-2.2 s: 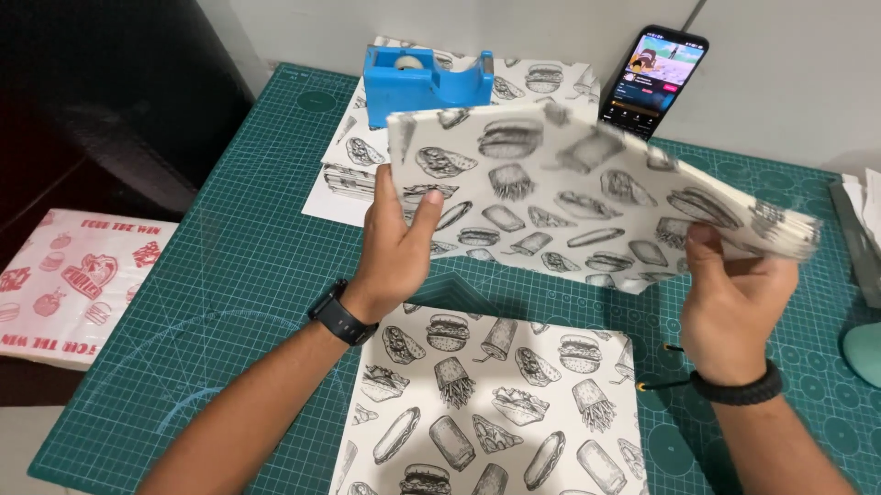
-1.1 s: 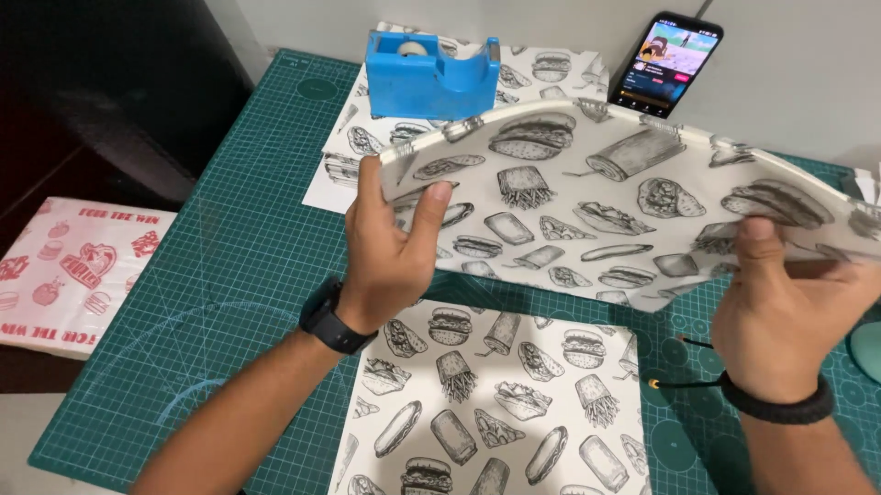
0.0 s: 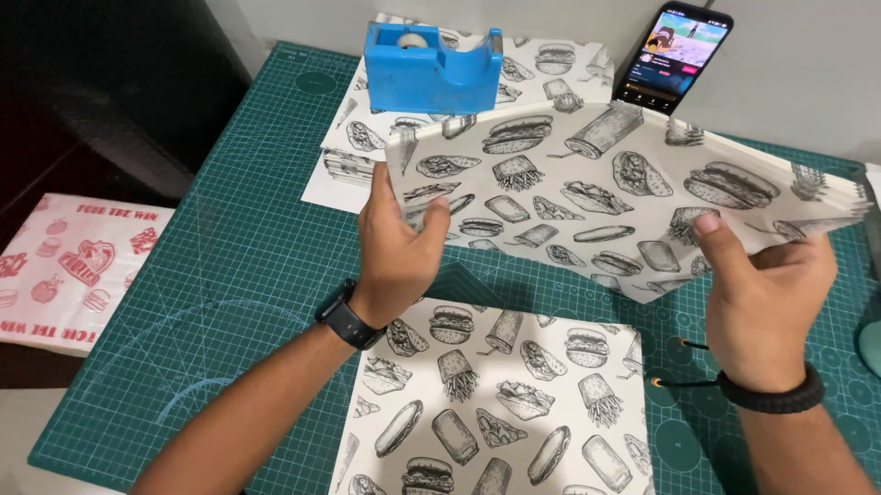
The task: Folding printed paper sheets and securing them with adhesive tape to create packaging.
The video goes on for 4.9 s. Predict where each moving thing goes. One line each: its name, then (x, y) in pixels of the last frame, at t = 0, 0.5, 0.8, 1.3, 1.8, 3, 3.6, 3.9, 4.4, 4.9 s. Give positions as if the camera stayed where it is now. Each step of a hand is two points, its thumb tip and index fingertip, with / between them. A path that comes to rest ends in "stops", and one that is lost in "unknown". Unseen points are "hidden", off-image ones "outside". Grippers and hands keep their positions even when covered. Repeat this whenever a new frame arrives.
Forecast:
bundle of food-print paper sheets: (589, 199) (589, 196) (596, 199) (592, 204) (593, 205) (626, 262) (565, 351) (557, 353) (555, 347) (564, 343)
left hand: (439, 200)/(429, 173) (428, 187)/(423, 171) (436, 189)/(423, 151) (443, 192)/(428, 137) (441, 198)/(428, 147) (451, 234)/(441, 179) (462, 319)/(463, 288) (441, 323)/(449, 301) (431, 317)/(438, 288) (416, 312)/(421, 293)
right hand: (703, 213)/(732, 187) (709, 218)/(741, 266) (722, 224)/(746, 195) (710, 230)/(728, 291) (708, 230)/(753, 307) (793, 276)/(857, 351) (701, 348)/(683, 301) (698, 365)/(673, 320) (705, 368)/(665, 346) (707, 369)/(673, 350)

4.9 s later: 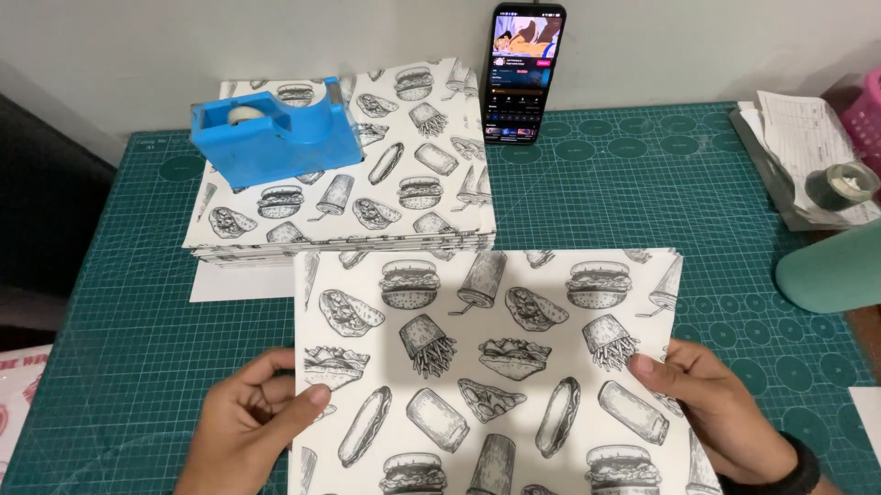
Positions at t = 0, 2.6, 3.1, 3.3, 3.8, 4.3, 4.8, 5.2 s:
bundle of food-print paper sheets: (489, 378) (447, 132) (374, 140) (375, 146) (384, 152) (390, 155) (366, 157) (364, 155)
blue tape dispenser: (277, 138) hidden hidden (156, 114) (229, 114) (274, 153) (252, 153) (252, 153)
right hand: (633, 362)/(601, 348) (554, 124)/(524, 122) (459, 115)/(440, 110) (463, 125)/(445, 109) (470, 119)/(457, 113) (467, 121)/(456, 112) (468, 108)/(465, 118) (469, 138)/(477, 112)

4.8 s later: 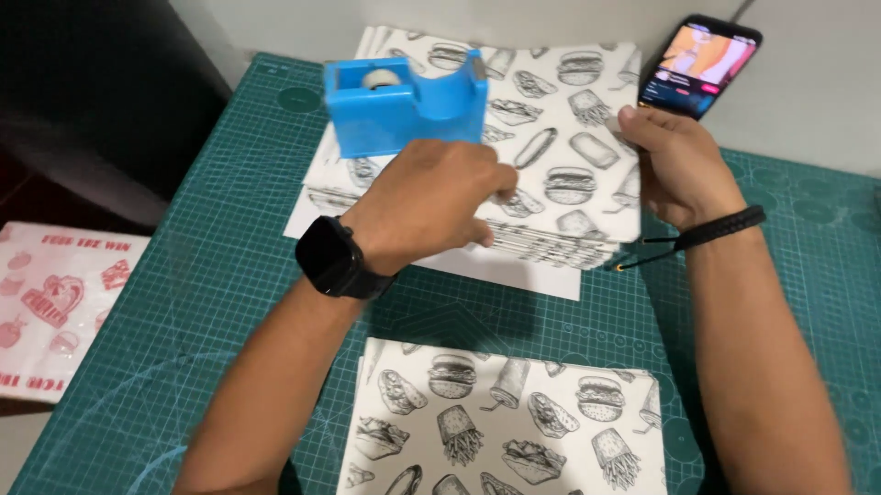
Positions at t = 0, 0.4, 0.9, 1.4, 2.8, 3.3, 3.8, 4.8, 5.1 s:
bundle of food-print paper sheets: (502, 138) (495, 135) (493, 139) (494, 135) (485, 130) (479, 135) stops
thin stack of food-print paper sheets: (502, 433) (502, 433) (502, 433) (502, 433) (502, 433) (502, 433) (502, 433) (511, 481) (514, 461)
left hand: (486, 238)/(499, 196) (480, 227)/(491, 200) (481, 232)/(488, 202) (479, 228)/(484, 207) (474, 224)/(477, 215) (470, 224)/(478, 209) (466, 215)/(480, 207) (608, 406)/(615, 380) (605, 406)/(608, 371)
right hand: (618, 114)/(611, 123) (605, 144)/(618, 120) (602, 145)/(617, 118) (666, 108)/(667, 94) (563, 79)/(561, 66) (557, 85)/(556, 68) (567, 78)/(561, 83) (658, 425)/(679, 383) (656, 425)/(671, 392)

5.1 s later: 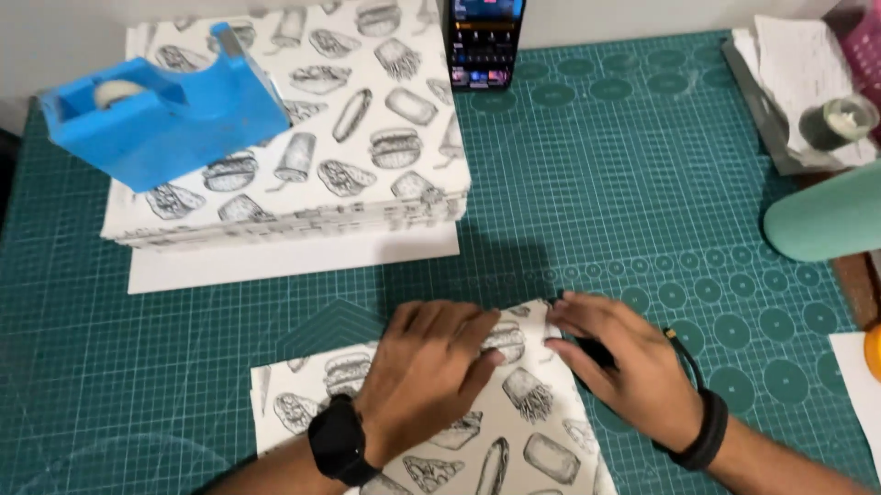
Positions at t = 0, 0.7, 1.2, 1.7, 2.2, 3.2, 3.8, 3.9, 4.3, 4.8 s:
thin stack of food-print paper sheets: (434, 433) (425, 417) (418, 418) (419, 419) (417, 419) (419, 420) (417, 418) (419, 419) (425, 416) (427, 417)
left hand: (497, 353)/(495, 316) (483, 352)/(483, 354) (476, 349)/(480, 363) (476, 352)/(479, 358) (472, 348)/(480, 356) (482, 351)/(486, 354) (472, 348)/(486, 352) (470, 350)/(492, 350) (485, 353)/(487, 354) (478, 351)/(490, 350)
right hand: (550, 352)/(555, 317) (550, 351)/(556, 314) (575, 345)/(575, 319) (559, 361)/(569, 338) (552, 351)/(560, 322) (548, 348)/(557, 315) (556, 350)/(564, 331) (572, 346)/(575, 330) (558, 354)/(566, 339) (563, 350)/(568, 336)

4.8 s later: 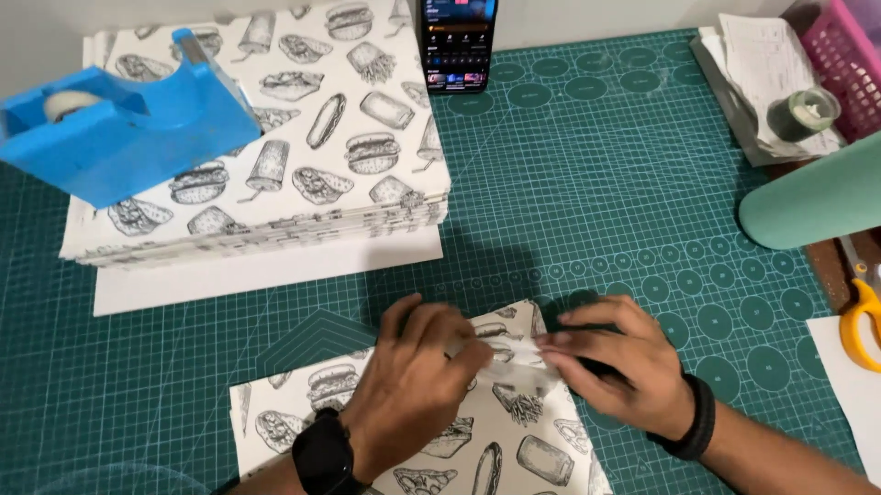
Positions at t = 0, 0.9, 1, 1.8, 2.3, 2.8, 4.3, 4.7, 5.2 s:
right hand: (552, 354)/(556, 339) (563, 346)/(564, 333) (545, 346)/(549, 322) (545, 352)/(548, 332) (542, 349)/(542, 325) (536, 348)/(541, 325) (537, 346)/(539, 319) (547, 345)/(547, 320) (547, 347)/(551, 317)

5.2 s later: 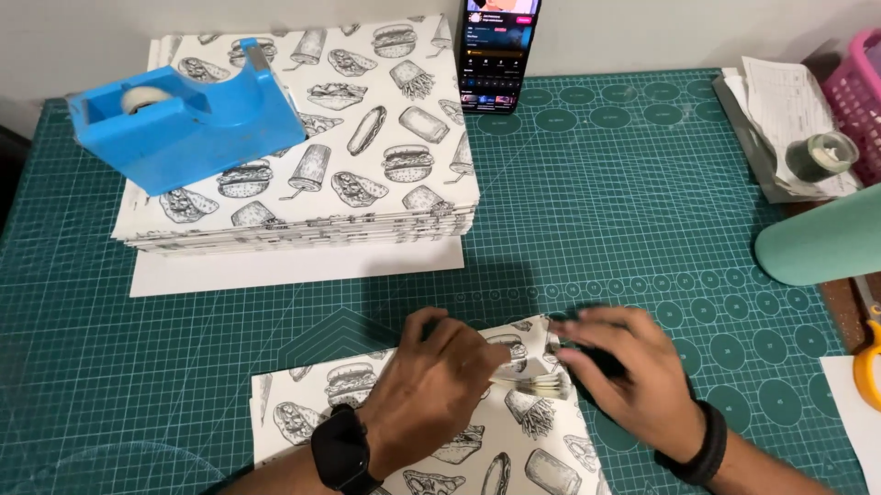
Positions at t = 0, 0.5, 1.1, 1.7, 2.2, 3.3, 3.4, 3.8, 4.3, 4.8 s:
left hand: (470, 364)/(503, 360) (466, 366)/(501, 362) (478, 365)/(497, 369) (473, 360)/(492, 369) (469, 359)/(489, 374) (475, 365)/(495, 370) stops
right hand: (562, 361)/(567, 332) (562, 360)/(565, 333) (554, 358)/(557, 329) (552, 360)/(555, 334) (549, 362)/(555, 339) (564, 373)/(569, 354) stops

